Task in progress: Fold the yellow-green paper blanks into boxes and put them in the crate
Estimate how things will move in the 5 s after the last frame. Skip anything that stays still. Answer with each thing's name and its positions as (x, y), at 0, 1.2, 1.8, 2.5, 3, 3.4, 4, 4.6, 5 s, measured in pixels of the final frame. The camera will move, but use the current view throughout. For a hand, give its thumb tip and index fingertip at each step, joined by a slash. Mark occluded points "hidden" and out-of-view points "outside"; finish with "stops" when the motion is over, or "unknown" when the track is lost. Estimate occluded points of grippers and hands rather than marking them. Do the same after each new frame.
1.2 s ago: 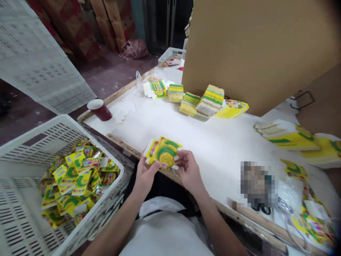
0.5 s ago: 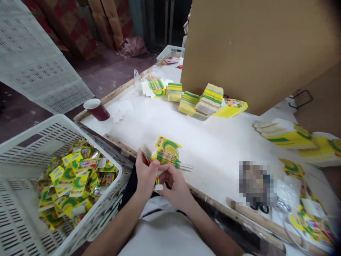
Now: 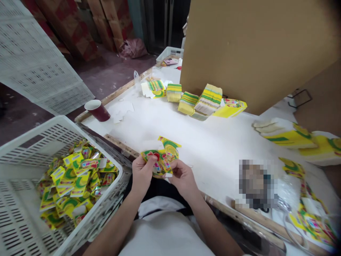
yellow-green paper box blank: (158, 163) (172, 166) (175, 166) (172, 163) (164, 166) (131, 170) (75, 179) stops
yellow-green paper box blank: (169, 150) (169, 150) (169, 150) (169, 150) (169, 150) (169, 150) (168, 151) (161, 156) (168, 151)
left hand: (157, 156)/(157, 159) (174, 173)/(168, 154) (172, 176)/(174, 163) (168, 171)/(169, 156) (159, 174)/(158, 158) (113, 169)/(101, 156) (152, 165)/(148, 152) unknown
right hand: (167, 175)/(172, 170) (177, 162)/(171, 165) (169, 168)/(171, 152) (179, 171)/(170, 163) (166, 174)/(167, 153) (182, 163)/(176, 152) (180, 164)/(177, 154) (163, 174)/(166, 162) (183, 161)/(175, 159)

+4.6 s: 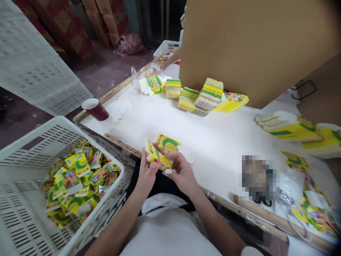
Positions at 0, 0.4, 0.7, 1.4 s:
yellow-green paper box blank: (159, 156) (166, 151) (166, 162) (172, 164)
right hand: (163, 172)/(167, 160) (184, 159)/(175, 157) (178, 166)/(168, 165) (181, 162)/(174, 162)

